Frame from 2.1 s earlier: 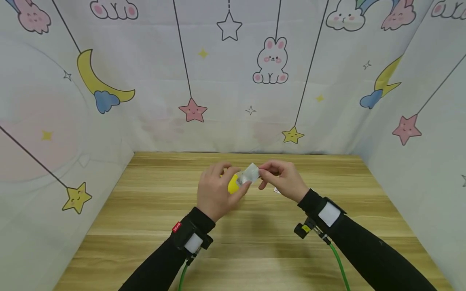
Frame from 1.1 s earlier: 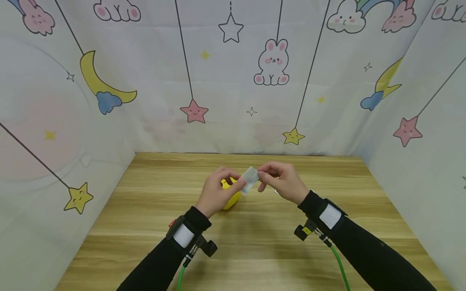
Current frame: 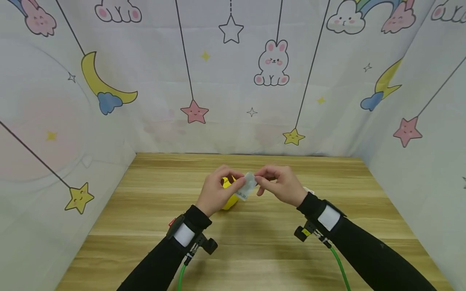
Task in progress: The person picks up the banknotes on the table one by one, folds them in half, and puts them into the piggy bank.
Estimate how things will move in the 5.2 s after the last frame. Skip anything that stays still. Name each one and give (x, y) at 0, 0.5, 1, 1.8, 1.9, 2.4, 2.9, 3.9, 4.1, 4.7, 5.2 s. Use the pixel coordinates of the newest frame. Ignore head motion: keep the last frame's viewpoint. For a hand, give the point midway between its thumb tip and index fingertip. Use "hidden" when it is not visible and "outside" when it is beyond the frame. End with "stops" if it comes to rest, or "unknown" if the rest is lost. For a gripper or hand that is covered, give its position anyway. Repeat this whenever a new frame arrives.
left hand: (239, 179) (239, 178) (238, 180) (238, 186) (238, 188) (237, 189) (236, 189) (237, 189) (238, 190) (236, 184) (238, 185)

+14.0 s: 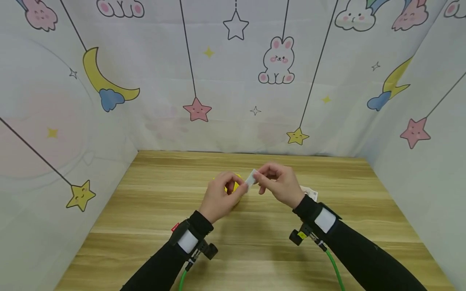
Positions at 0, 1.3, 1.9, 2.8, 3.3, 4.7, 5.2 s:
pale green banknote: (251, 179) (247, 188) (249, 184) (243, 173) (236, 169) (227, 177) (227, 178)
left hand: (240, 185) (239, 187) (239, 193) (217, 178) (221, 184) (219, 189) (219, 189)

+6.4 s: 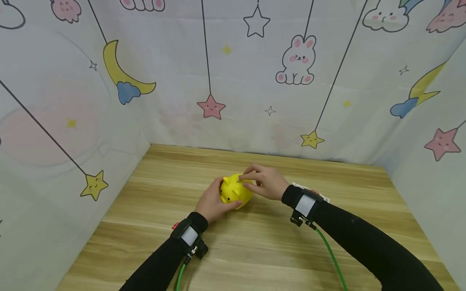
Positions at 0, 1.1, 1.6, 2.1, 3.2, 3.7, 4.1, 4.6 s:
pinkish-brown banknote: (309, 191) (309, 191) (309, 191) (309, 191) (309, 191) (318, 197) stops
left hand: (230, 189) (231, 178) (265, 186) (288, 202) (284, 203) (283, 204) unknown
right hand: (238, 182) (280, 176) (309, 183) (322, 188) (324, 196) (324, 197) (322, 196) (318, 195)

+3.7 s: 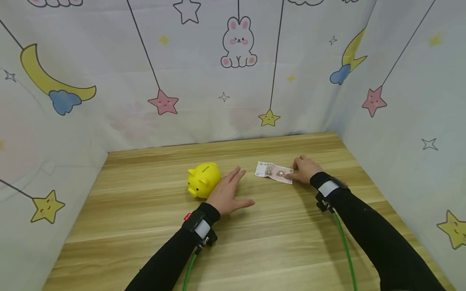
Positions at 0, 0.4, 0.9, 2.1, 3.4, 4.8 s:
pinkish-brown banknote: (275, 172) (274, 173) (274, 173) (263, 166) (253, 163) (247, 163)
right hand: (285, 172) (283, 171) (281, 171) (276, 162) (266, 162) (245, 162)

